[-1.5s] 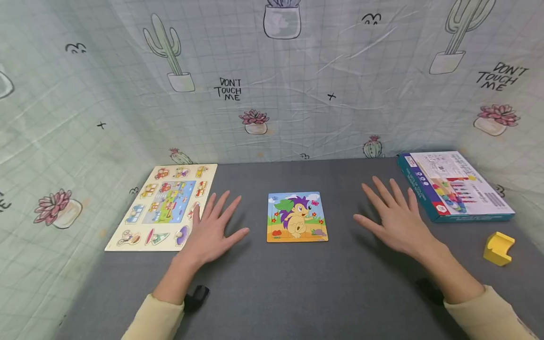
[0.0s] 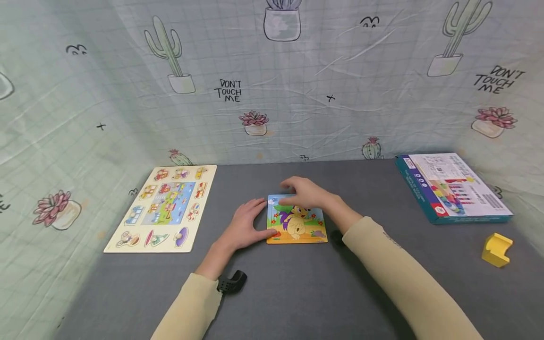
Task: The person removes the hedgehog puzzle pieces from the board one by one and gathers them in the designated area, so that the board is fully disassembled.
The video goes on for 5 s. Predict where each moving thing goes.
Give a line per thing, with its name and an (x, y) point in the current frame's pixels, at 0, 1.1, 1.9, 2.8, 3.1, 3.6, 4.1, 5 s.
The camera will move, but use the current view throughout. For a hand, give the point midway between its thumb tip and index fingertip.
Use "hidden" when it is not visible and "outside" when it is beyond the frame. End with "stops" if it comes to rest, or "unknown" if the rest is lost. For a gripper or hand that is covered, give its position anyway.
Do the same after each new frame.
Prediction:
green treetop and sky corner puzzle piece: (277, 202) (277, 203) (278, 203) (290, 195) (310, 190) (331, 191) stops
right hand: (278, 194) (274, 205) (274, 204) (287, 192) (307, 186) (327, 186) (327, 186) (324, 192)

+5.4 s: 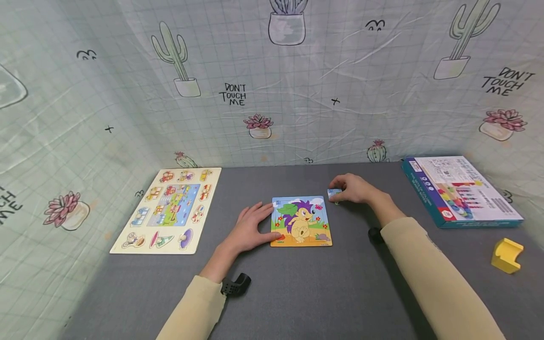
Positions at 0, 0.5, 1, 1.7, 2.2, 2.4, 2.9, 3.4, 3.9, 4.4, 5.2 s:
right hand: (329, 193) (308, 189) (293, 200) (293, 208) (293, 210) (293, 210) (293, 209) (292, 211) (290, 211) (290, 210) (294, 205)

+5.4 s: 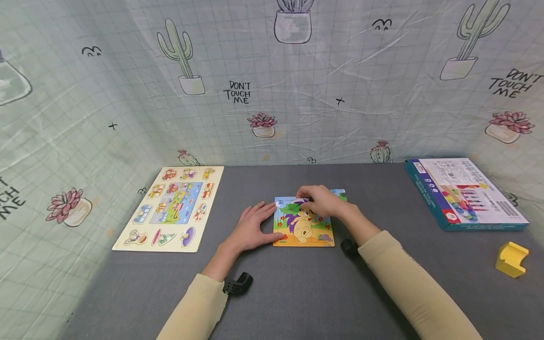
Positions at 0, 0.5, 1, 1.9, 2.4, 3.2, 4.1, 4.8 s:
puzzle piece with green leaves and purple spikes: (301, 203) (301, 203) (305, 198) (346, 192) (358, 194) stops
right hand: (297, 205) (296, 204) (303, 197) (343, 188) (354, 191) (356, 194) (358, 195) (332, 193)

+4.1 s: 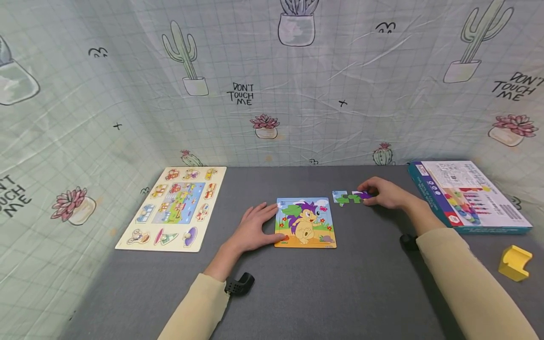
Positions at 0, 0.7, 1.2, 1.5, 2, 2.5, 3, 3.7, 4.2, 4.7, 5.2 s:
sky corner puzzle piece with pink butterfly: (320, 206) (320, 206) (320, 206) (320, 205) (320, 205) (320, 205) (321, 204) (326, 197) (344, 195) (366, 193) (379, 195)
right hand: (360, 196) (334, 195) (314, 201) (314, 205) (314, 209) (313, 208) (314, 204) (324, 191) (341, 189) (363, 187) (377, 189)

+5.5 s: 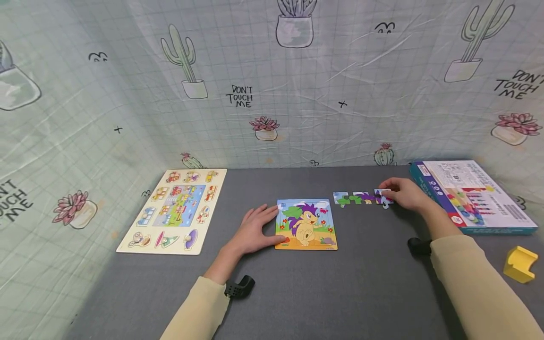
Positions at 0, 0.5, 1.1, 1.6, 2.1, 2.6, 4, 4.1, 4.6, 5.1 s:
puzzle piece with red flowers and purple spikes: (287, 224) (287, 224) (287, 224) (287, 224) (287, 224) (287, 224) (287, 222) (287, 222) (289, 220) (297, 214)
right hand: (381, 191) (378, 196) (378, 198) (369, 190) (331, 194) (297, 206) (290, 222) (290, 221) (293, 216) (302, 208)

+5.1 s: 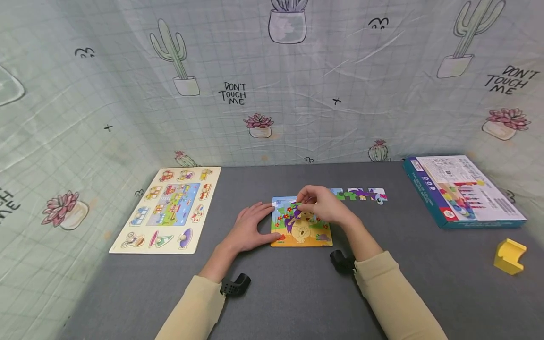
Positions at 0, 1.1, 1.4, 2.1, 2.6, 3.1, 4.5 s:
puzzle piece with red flowers and purple spikes: (292, 212) (339, 213) stops
right hand: (298, 206) (342, 208) (342, 206) (342, 212) (342, 211) (332, 207) (297, 217)

